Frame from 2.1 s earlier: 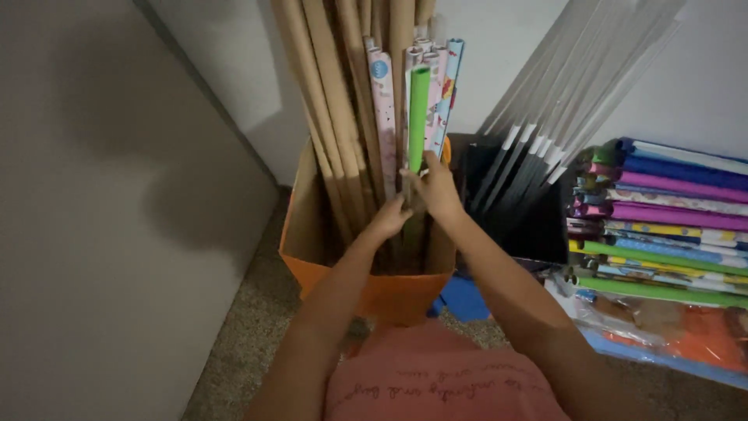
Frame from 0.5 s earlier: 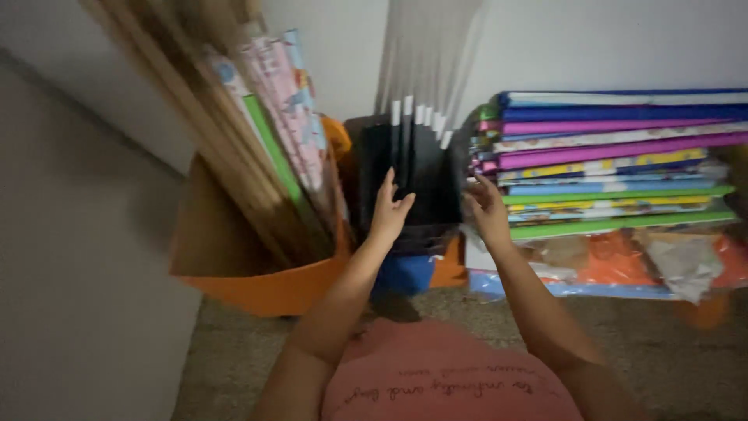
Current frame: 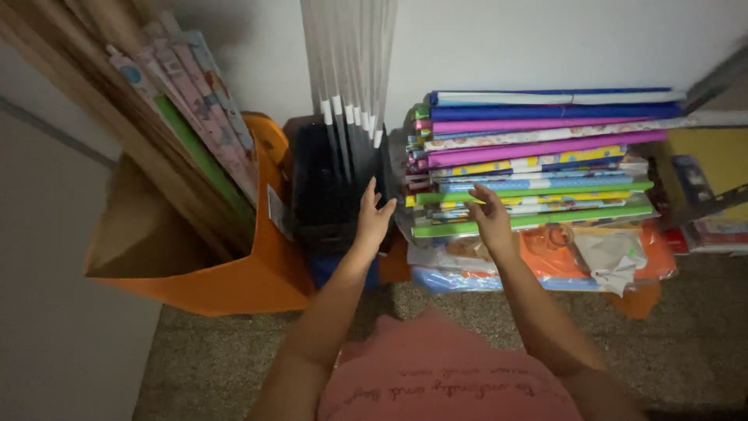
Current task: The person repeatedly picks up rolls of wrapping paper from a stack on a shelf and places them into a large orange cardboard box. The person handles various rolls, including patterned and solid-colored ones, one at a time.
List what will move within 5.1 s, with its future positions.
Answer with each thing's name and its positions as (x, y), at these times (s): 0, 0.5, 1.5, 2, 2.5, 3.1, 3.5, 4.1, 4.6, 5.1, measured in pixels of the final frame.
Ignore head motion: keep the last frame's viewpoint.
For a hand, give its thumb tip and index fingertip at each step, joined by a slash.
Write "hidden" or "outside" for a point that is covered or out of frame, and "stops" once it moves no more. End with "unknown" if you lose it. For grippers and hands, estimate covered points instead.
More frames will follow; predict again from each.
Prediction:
green paper roll with white edge: (533, 221) (533, 221) (533, 221) (532, 211) (528, 219) (550, 194) (567, 183) (587, 176) (545, 194) (464, 224)
left hand: (394, 198)/(372, 179) (418, 206)/(397, 183) (490, 217)/(479, 192) (495, 220)/(491, 206) (489, 226)/(493, 209) (489, 225)/(508, 190) (520, 200)/(518, 180) (445, 199)/(441, 184) (397, 223)/(388, 211) (298, 248)/(288, 235)
right hand: (468, 204)/(477, 183) (493, 214)/(502, 196) (606, 211)/(609, 202) (584, 213)/(586, 209) (582, 215)/(583, 217) (611, 179)/(618, 189) (629, 163)/(631, 173) (652, 155)/(655, 162) (617, 169)/(618, 181) (566, 202)/(560, 209)

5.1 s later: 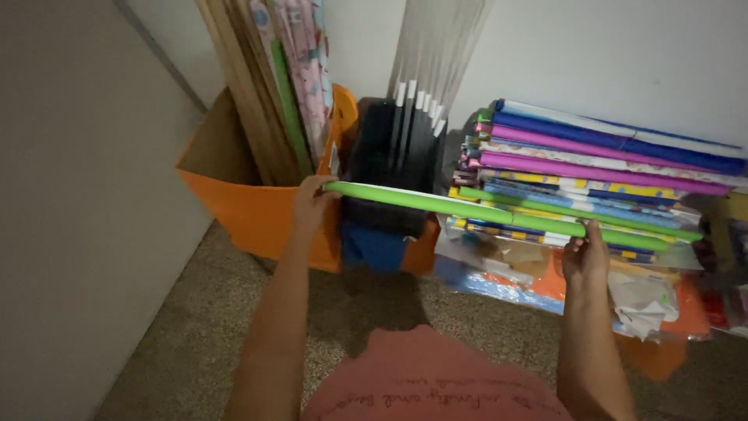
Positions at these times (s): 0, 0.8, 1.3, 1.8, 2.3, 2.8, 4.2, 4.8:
green paper roll with white edge: (491, 215) (470, 166) (404, 122) (307, 98) (308, 147) (304, 126) (303, 119) (303, 119)
left hand: (340, 189)/(335, 176) (312, 158)/(306, 145) (292, 155)/(291, 148) (306, 157)/(306, 145) (308, 161)/(309, 147) (309, 155)/(305, 140) (450, 190)/(439, 166) (475, 198)/(465, 175)
right hand: (594, 218)/(586, 225) (558, 161)/(557, 170) (452, 90)/(463, 91) (279, 92)/(294, 79) (299, 148)/(314, 142) (306, 135)/(318, 123) (494, 208)/(506, 195) (523, 221)/(535, 211)

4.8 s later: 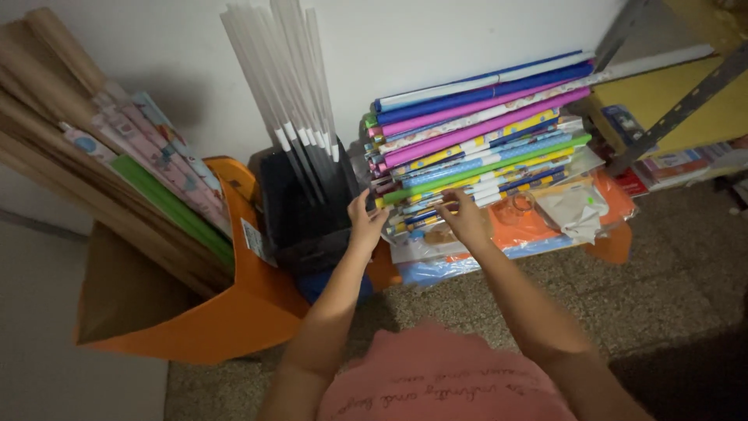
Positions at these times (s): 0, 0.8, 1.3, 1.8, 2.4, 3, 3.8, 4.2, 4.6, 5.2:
green paper roll: (489, 170) (489, 170) (489, 170) (489, 170) (478, 179) (479, 187) (488, 185) (489, 176) (458, 190) (413, 203)
left hand: (386, 208)/(367, 190) (433, 187)/(409, 170) (465, 185)/(440, 175) (457, 195)/(433, 188) (383, 201)/(378, 208) (389, 209)/(372, 209) (391, 205)/(387, 209) (383, 188)/(376, 194) (407, 200)/(397, 212) (375, 207)/(369, 202)
right hand: (437, 208)/(443, 193) (499, 179)/(502, 167) (536, 164)/(538, 152) (539, 168)/(543, 158) (554, 161)/(566, 149) (556, 153)/(564, 148) (562, 157)/(605, 145) (580, 136)/(590, 134) (560, 159)/(568, 158) (535, 172)/(536, 170)

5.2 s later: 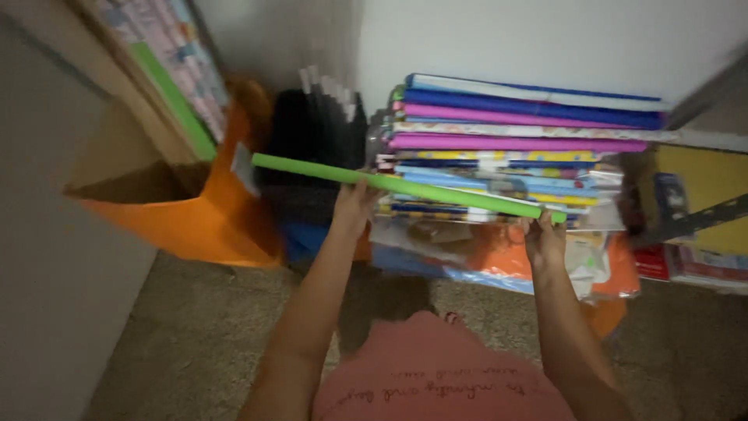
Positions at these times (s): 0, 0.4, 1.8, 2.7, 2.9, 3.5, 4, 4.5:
green paper roll: (409, 188) (344, 196) (125, 38) (182, 102) (190, 116) (205, 126) (194, 122) (194, 122)
left hand: (364, 177)/(362, 170) (296, 187)/(301, 178) (56, 10)/outside (193, 141)/(190, 115) (194, 134)/(193, 111) (205, 141)/(202, 118) (211, 131)/(213, 112) (268, 150)/(268, 127)
right hand: (546, 207)/(549, 206) (486, 224)/(484, 226) (233, 141)/(240, 127) (157, 119)/(172, 103) (168, 123)/(179, 111) (190, 124)/(203, 106) (216, 139)/(229, 119) (272, 159)/(289, 142)

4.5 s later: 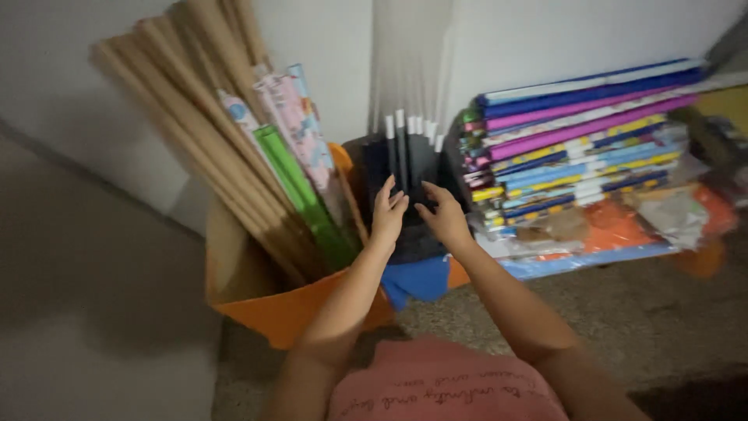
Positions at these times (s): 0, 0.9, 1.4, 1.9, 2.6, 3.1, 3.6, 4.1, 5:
white patterned wrapping paper roll: (596, 116) (596, 116) (596, 116) (596, 116) (596, 116) (581, 128) (580, 132) (586, 132) (577, 151)
left hand: (405, 197)/(391, 177) (553, 202)/(539, 179) (546, 177)/(533, 157) (559, 151)/(544, 137) (566, 147)/(553, 133) (546, 155)/(535, 133) (544, 155)/(537, 134) (542, 146)/(543, 135) (522, 169)/(524, 151)
right hand: (417, 203)/(424, 183) (591, 213)/(598, 195) (591, 190)/(597, 174) (614, 158)/(617, 145) (637, 128)/(637, 117) (610, 130)/(602, 116) (603, 121)/(597, 118) (599, 130)/(599, 120) (628, 148)/(630, 130)

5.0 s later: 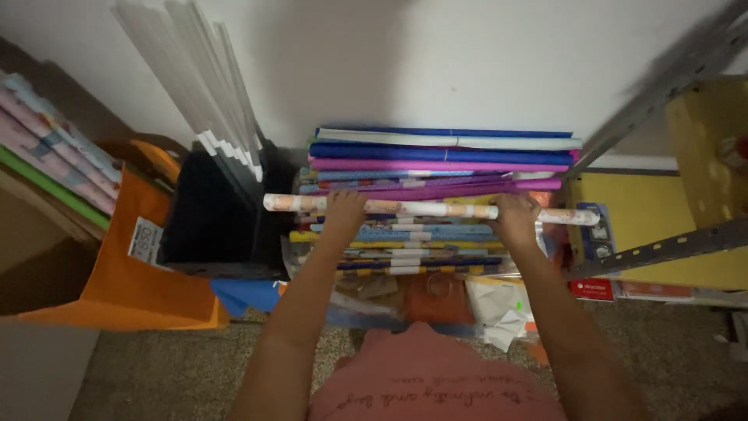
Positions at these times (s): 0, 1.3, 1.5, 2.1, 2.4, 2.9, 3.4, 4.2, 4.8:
white patterned wrapping paper roll: (432, 209) (336, 261) (314, 246) (137, 183) (27, 176) (64, 201) (115, 194) (86, 173) (86, 173)
left hand: (364, 216)/(364, 198) (173, 294)/(171, 275) (144, 287)/(139, 270) (85, 248)/(77, 226) (115, 241)/(105, 217) (131, 226)/(125, 211) (150, 222)/(149, 200) (142, 211)/(131, 189) (298, 238)/(282, 210)
right hand: (488, 220)/(493, 201) (417, 232)/(422, 229) (400, 216)/(406, 216) (162, 149)/(179, 123) outside (56, 222)/(68, 193) (153, 201)/(147, 175) (180, 211)/(173, 190) (330, 240)/(332, 217)

